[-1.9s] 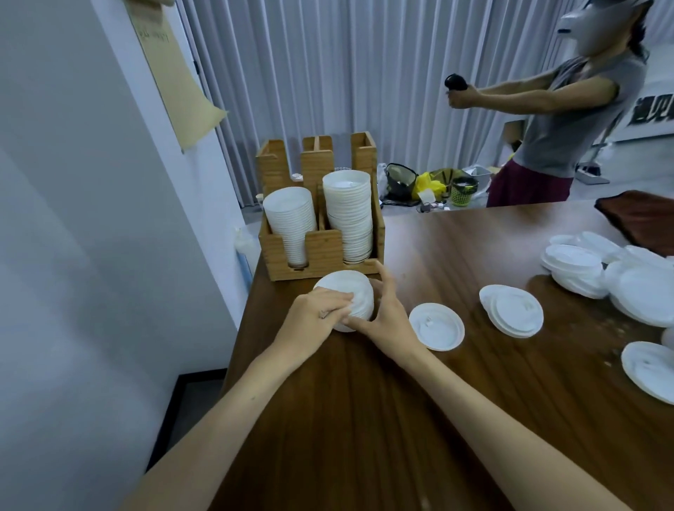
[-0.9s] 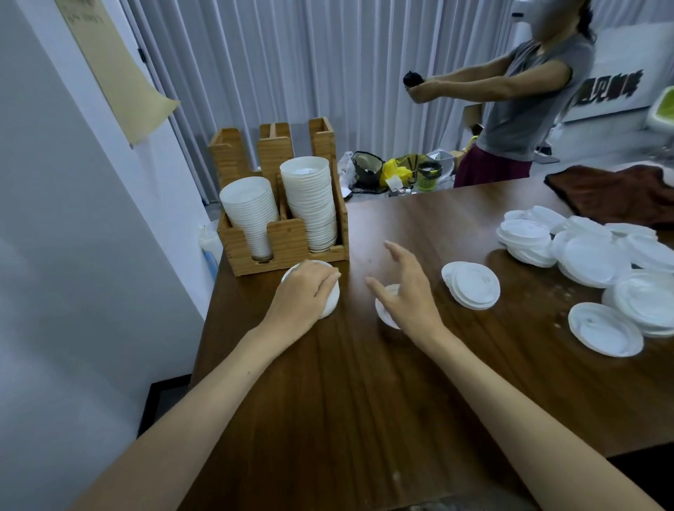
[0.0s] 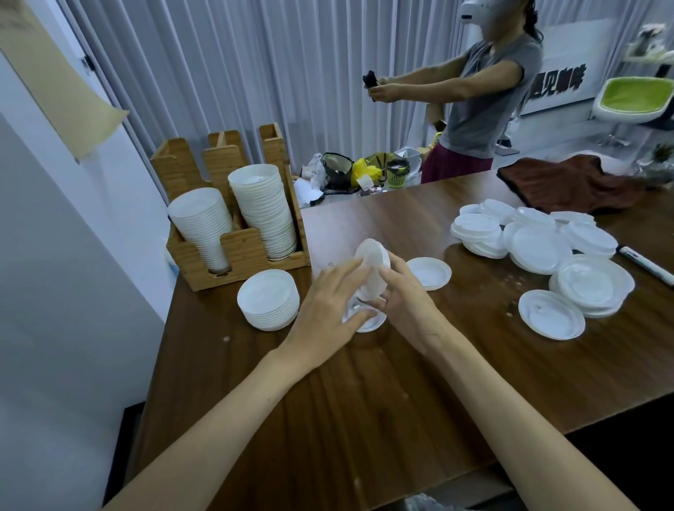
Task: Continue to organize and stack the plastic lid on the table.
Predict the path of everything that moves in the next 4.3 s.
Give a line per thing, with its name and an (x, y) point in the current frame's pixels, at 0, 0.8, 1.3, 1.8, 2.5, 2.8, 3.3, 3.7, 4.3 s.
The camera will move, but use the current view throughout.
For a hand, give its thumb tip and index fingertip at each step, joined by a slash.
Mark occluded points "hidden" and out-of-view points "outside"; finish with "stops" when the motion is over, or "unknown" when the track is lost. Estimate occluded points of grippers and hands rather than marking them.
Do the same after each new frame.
white plastic lid: (372, 268) (364, 302) (362, 303) (353, 292) (360, 307) stops
white plastic lid: (428, 273) (428, 273) (428, 273) (428, 273) (428, 273) (428, 273) (410, 263) (344, 280) (356, 276)
left hand: (371, 305)/(368, 263) (351, 322)/(363, 311) (352, 324)/(365, 314) (338, 317)/(353, 305) (349, 326)/(360, 321) (347, 321)/(359, 313) (341, 288)/(349, 274) (331, 275)/(334, 250) (356, 308)/(361, 285)
right hand: (375, 267)/(366, 253) (346, 335)/(385, 263) (344, 324)/(383, 258) (348, 332)/(386, 259) (347, 333)/(380, 263) (372, 319)/(373, 281) (418, 286)/(417, 279) (346, 295)/(363, 255) (369, 275)/(359, 272)

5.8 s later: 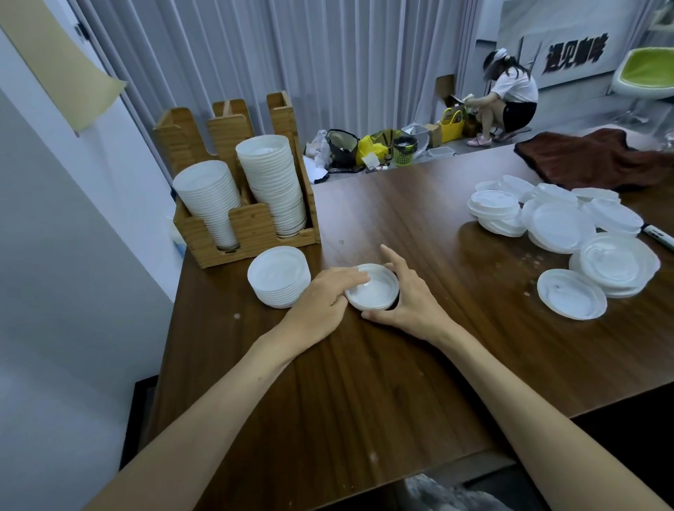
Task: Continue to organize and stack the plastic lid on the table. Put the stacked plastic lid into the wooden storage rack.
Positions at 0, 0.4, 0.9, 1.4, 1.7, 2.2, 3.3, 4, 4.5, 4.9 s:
white plastic lid (base of short stack): (373, 292) (373, 292) (373, 292) (373, 292) (373, 292) (373, 292) (375, 290) (371, 277) (317, 209) (262, 127)
white plastic lid: (373, 287) (391, 296) (391, 296) (391, 296) (391, 296) hidden hidden hidden hidden hidden
white plastic lid: (572, 294) (572, 294) (517, 279) (396, 256) (370, 266) (375, 281) (373, 285) (369, 274) (318, 207) (263, 125)
left hand: (336, 294)/(366, 274) (373, 281)/(390, 276) (418, 281)/(446, 275) (371, 247)/(369, 249) (339, 262)/(346, 262) (347, 260)/(349, 273) (349, 265)/(351, 262) (359, 265)/(356, 268) (313, 201)/(317, 200) (254, 122)/(254, 129)
right hand: (360, 312)/(382, 243) (413, 284)/(441, 238) (519, 300)/(516, 294) (389, 281)/(386, 274) (361, 310)/(411, 234) (357, 313)/(399, 239) (360, 294)/(388, 248) (387, 260)/(388, 252) (331, 220)/(325, 203) (287, 135)/(289, 121)

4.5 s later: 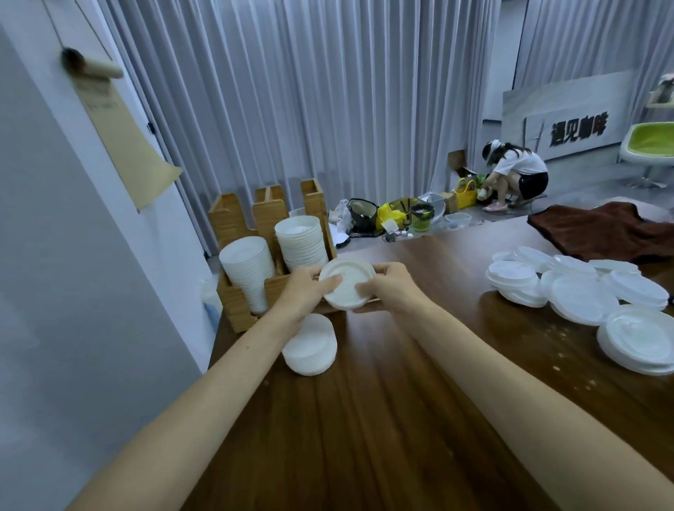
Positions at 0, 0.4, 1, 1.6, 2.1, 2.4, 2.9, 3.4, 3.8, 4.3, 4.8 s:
white plastic lid (base of short stack): (347, 283) (301, 216) (296, 214) (306, 216) (303, 218) (303, 218) (303, 218) (303, 218) hidden hidden hidden
white plastic lid: (347, 281) (303, 215) (297, 211) (306, 212) (299, 215) stops
pile of loose plastic lids: (584, 300) (584, 300) (584, 300) (584, 300) (584, 300) (584, 300) (584, 300) (584, 300) (584, 300) (584, 300) (571, 304)
left hand: (342, 275)/(345, 274) (294, 211)/(294, 216) (276, 214)/(276, 213) (287, 203)/(284, 212) (307, 239)/(306, 211) (309, 238)/(308, 212) (313, 240)/(306, 203) (314, 243)/(310, 205) (350, 244)/(348, 204) (500, 288)/(499, 258) (557, 250)/(542, 241)
right hand: (358, 292)/(352, 276) (321, 220)/(323, 209) (310, 230)/(324, 202) (300, 239)/(320, 206) (288, 250)/(322, 216) (297, 246)/(326, 216) (300, 244)/(328, 212) (301, 250)/(328, 214) (332, 250)/(361, 217) (525, 278)/(535, 262) (650, 266)/(667, 258)

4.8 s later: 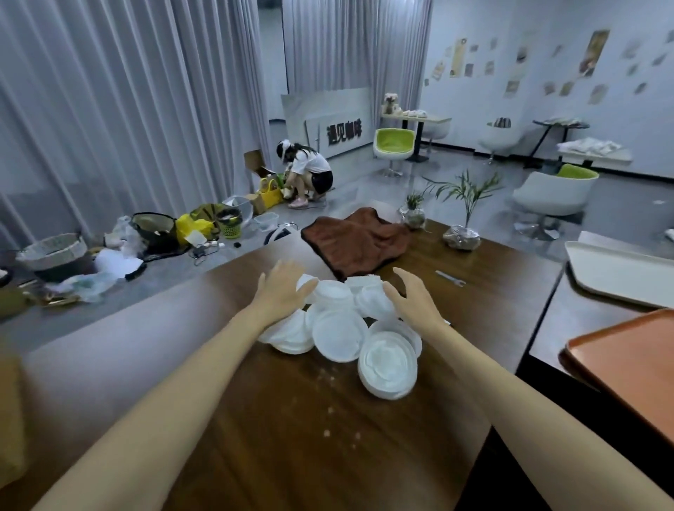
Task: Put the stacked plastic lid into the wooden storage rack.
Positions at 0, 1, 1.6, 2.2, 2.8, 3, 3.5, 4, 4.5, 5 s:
pile of loose plastic lids: (341, 325) (249, 392) (209, 445) outside stops
white plastic lid: (388, 361) (333, 439) (305, 477) outside outside outside outside stops
translucent plastic lid: hidden hidden hidden (94, 456) (94, 456) (94, 456) (94, 456) (94, 453) outside outside
left hand: (314, 279)/(304, 268) (234, 328)/(232, 336) (176, 388)/(179, 368) outside/(250, 470) outside outside outside/(50, 510) outside outside outside
right hand: (383, 283)/(394, 269) (263, 335)/(275, 304) (255, 383)/(261, 359) (309, 475)/(324, 443) outside outside (87, 493)/(92, 441) (83, 490)/(96, 428) outside outside

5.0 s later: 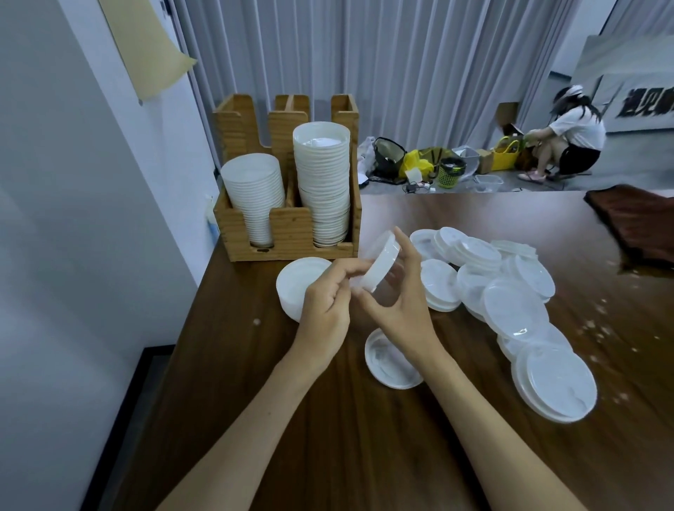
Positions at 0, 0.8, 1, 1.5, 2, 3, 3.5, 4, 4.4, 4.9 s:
translucent plastic lid: (378, 262) (304, 260) (304, 272) (305, 278) (300, 280) (299, 282) (305, 285) stops
left hand: (352, 277)/(375, 256) (310, 281)/(317, 263) (313, 290)/(319, 275) (318, 297)/(327, 285) (323, 295)/(328, 285) (327, 292)/(331, 283) unknown
right hand: (352, 286)/(389, 232) (326, 304)/(365, 237) (296, 313)/(345, 236) (303, 306)/(345, 237) (298, 307)/(332, 238) (297, 304)/(336, 239) (293, 310)/(339, 239) (290, 316)/(347, 237) (285, 315)/(340, 240) (287, 315)/(339, 239)

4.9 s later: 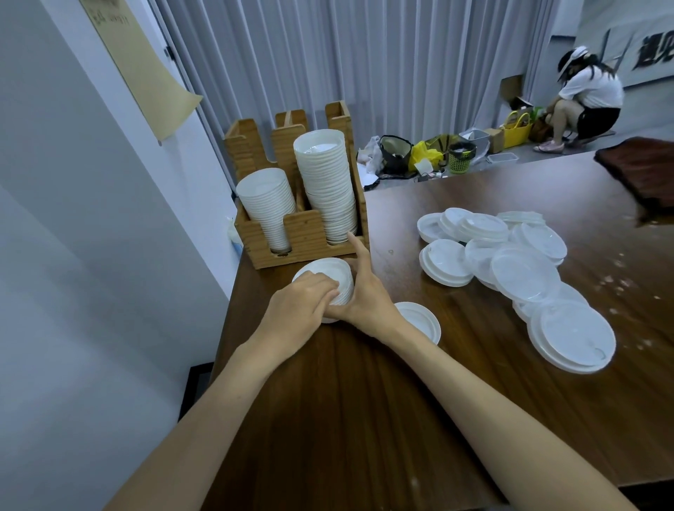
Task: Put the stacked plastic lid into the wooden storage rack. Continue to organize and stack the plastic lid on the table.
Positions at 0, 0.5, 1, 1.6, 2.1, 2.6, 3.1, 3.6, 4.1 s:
stack of translucent plastic lids: (325, 284) (325, 284) (325, 284) (325, 284) (321, 286) (304, 258) (253, 191) (243, 149) (254, 155)
translucent plastic lid: (324, 279) (324, 279) (324, 279) (324, 279) (321, 279) (306, 247) (253, 183) (242, 140) (253, 147)
left hand: (334, 289)/(339, 281) (326, 288)/(335, 279) (336, 291)/(346, 278) (329, 287)/(337, 271) (339, 300)/(341, 275) (322, 297)/(313, 245) (273, 216)/(264, 175) (258, 186)/(242, 143) (268, 185)/(258, 149)
right hand: (310, 307)/(347, 232) (311, 308)/(349, 232) (312, 307)/(349, 233) (313, 311)/(346, 236) (306, 323)/(331, 241) (297, 290)/(321, 215) (247, 221)/(286, 163) (270, 205)/(299, 165) (270, 215)/(288, 180)

